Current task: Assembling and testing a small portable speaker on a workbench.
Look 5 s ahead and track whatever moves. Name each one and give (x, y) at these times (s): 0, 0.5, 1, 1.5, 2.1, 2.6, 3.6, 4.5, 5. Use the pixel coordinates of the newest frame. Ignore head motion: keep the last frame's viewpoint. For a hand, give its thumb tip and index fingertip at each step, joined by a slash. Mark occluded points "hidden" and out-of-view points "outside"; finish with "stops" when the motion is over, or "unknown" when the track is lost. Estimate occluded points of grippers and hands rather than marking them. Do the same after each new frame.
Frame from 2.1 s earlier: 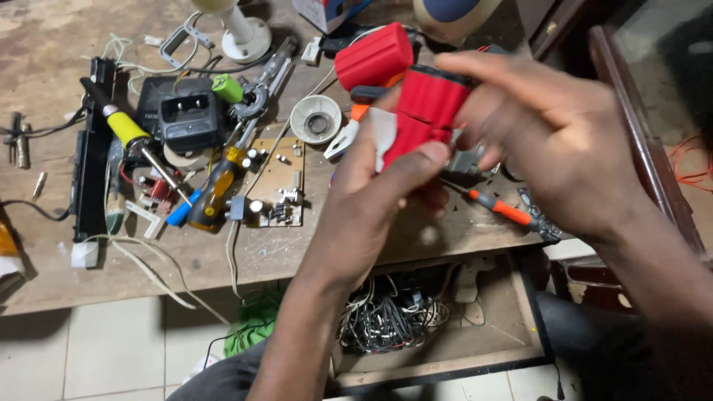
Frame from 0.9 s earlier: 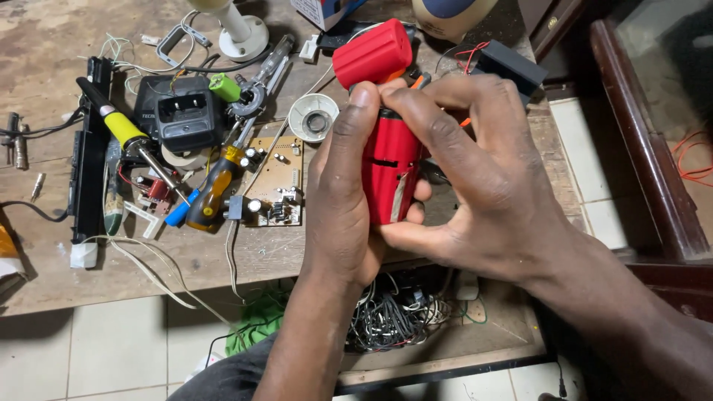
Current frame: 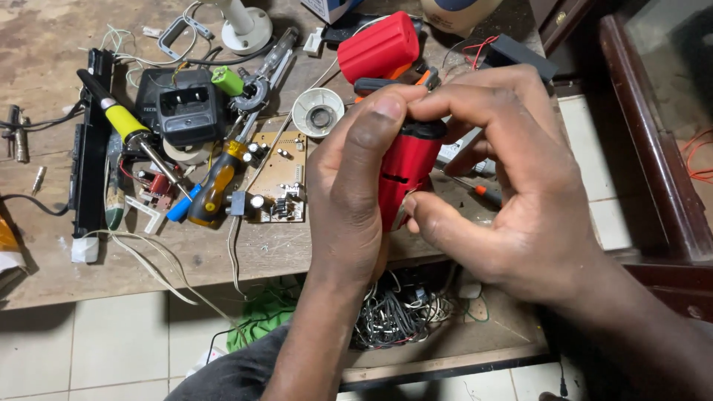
red speaker housing half with circuit board: (393, 203) (394, 194) (390, 187) (392, 191) (396, 186) (408, 203) (410, 201) (390, 187) (373, 193)
red speaker half with black grille cap: (413, 150) (407, 135) (398, 128) (407, 131) (406, 128) (430, 147) (429, 139) (470, 149) (468, 198)
left hand: (389, 105)/(426, 104) (375, 94)/(414, 95) (359, 83)/(402, 84) (371, 91)/(412, 81) (367, 87)/(412, 93) (409, 98)/(419, 78) (372, 85)/(450, 84) (391, 120)/(381, 122) (363, 143)/(360, 117)
right hand: (413, 196)/(420, 107) (416, 171)/(429, 146) (417, 177)/(421, 182) (428, 175)/(426, 176) (411, 164)/(429, 176) (447, 146)/(447, 105) (449, 152)/(462, 100) (426, 176)/(424, 116) (413, 185)/(406, 175)

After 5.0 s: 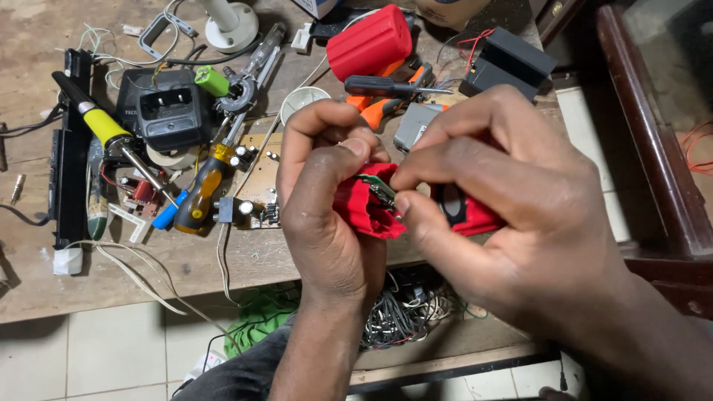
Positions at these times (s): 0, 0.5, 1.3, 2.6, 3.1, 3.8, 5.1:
red speaker housing half with circuit board: (368, 203) (361, 200) (367, 202) (378, 198) (390, 192) (382, 194) (370, 214)
red speaker half with black grille cap: (468, 208) (457, 211) (469, 182) (476, 189) (466, 184) (461, 193) (460, 236)
left hand: (355, 150)/(351, 122) (309, 133)/(350, 141) (319, 119)/(343, 143) (389, 146)/(378, 145) (395, 112)/(383, 141) (392, 118)/(375, 144) (305, 104)/(368, 120)
right hand: (409, 193)/(402, 184) (396, 185)/(399, 187) (390, 205)/(425, 174) (417, 192)/(403, 190) (416, 184)/(420, 200) (410, 200)/(404, 212) (393, 223)/(409, 190)

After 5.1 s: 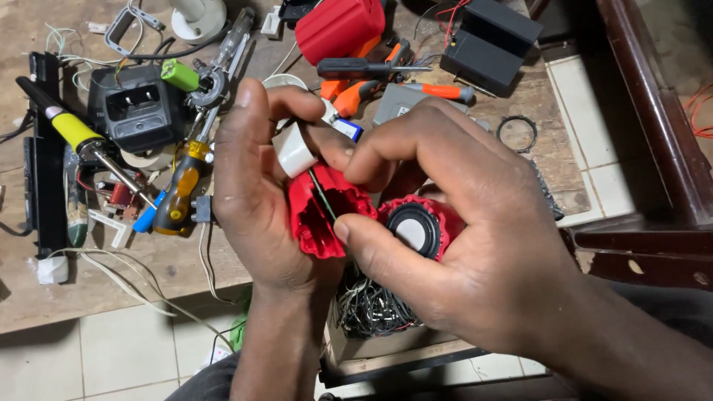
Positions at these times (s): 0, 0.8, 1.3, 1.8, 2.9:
red speaker housing half with circuit board: (325, 209) (354, 173) (359, 176) (351, 182) (361, 186)
red speaker half with black grille cap: (420, 228) (440, 208) (432, 201) (430, 176) (430, 174)
left hand: (240, 96)/(315, 108) (325, 84)/(367, 125) (366, 130)/(386, 150) (356, 124)/(372, 150) (362, 136)/(374, 159)
right hand: (350, 218)/(361, 182) (375, 179)/(384, 140) (379, 171)/(369, 138) (391, 188)/(375, 162) (394, 171)/(371, 159)

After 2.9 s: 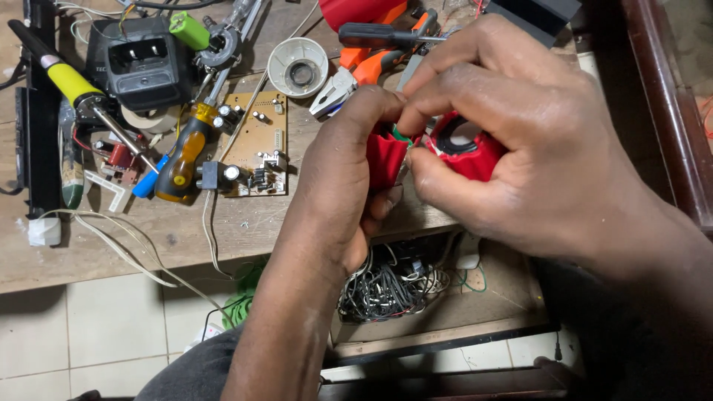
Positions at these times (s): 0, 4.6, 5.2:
red speaker housing half with circuit board: (385, 158) (389, 95) (400, 79)
red speaker half with black grille cap: (467, 145) (486, 81) (486, 63)
left hand: (392, 104)/(402, 130) (443, 95)/(404, 60) (413, 112)/(411, 21)
right hand: (427, 141)/(405, 126) (687, 135)/outside (475, 104)/outside

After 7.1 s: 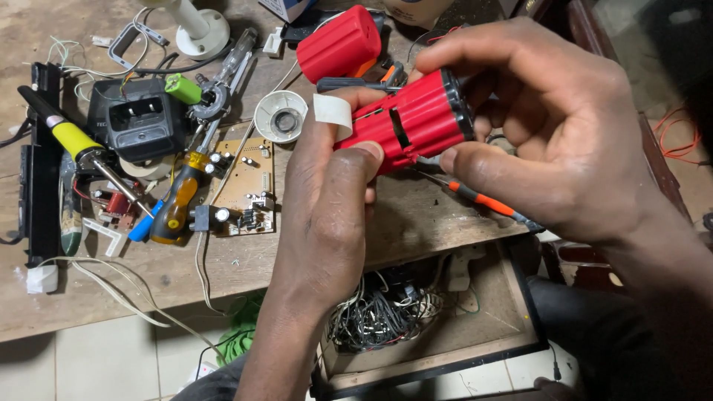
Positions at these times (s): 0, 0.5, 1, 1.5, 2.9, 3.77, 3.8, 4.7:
red speaker housing half with circuit board: (368, 136) (370, 138) (368, 148) (389, 161) (376, 138) (360, 136) (360, 136) (342, 122)
red speaker half with black grille cap: (432, 113) (427, 122) (425, 123) (427, 106) (416, 100) stops
left hand: (369, 154)/(390, 109) (367, 149)/(389, 114) (357, 146)/(380, 116) (349, 107)/(425, 146) (349, 110)/(357, 121) (338, 117)/(350, 97) (339, 117)/(350, 97) (338, 123)/(340, 81)
right hand: (456, 152)/(427, 61) (430, 158)/(418, 80) (422, 179)/(420, 77) (475, 62)/(398, 64) (430, 116)/(404, 60) (416, 135)/(407, 55) (415, 136)/(407, 54) (418, 146)/(412, 47)

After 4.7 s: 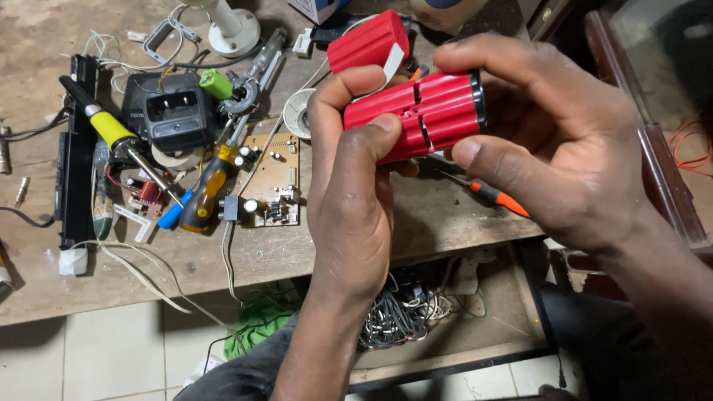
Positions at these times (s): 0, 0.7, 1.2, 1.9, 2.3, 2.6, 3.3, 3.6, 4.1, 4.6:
red speaker housing half with circuit board: (381, 123) (404, 167) (402, 178) (388, 176) (387, 175) (383, 171) (378, 160) (398, 146) (399, 148) (393, 149)
red speaker half with black grille cap: (452, 108) (443, 117) (436, 135) (428, 144) (427, 144) (424, 145) (421, 139) (440, 126) (453, 123) (439, 126)
left hand: (381, 123)/(379, 85) (381, 104)/(429, 130) (375, 106)/(412, 151) (350, 113)/(398, 154) (341, 103)/(387, 166) (339, 101)/(397, 150) (322, 102)/(368, 138) (354, 87)/(392, 104) (367, 90)/(395, 128) (353, 90)/(391, 126)
right hand: (455, 148)/(452, 55) (483, 95)/(429, 75) (456, 123)/(429, 90) (413, 170)/(420, 114) (422, 148)/(427, 111) (411, 169)/(421, 115) (424, 171)/(409, 101) (463, 148)/(424, 90) (478, 131)/(460, 88) (457, 161)/(465, 85)

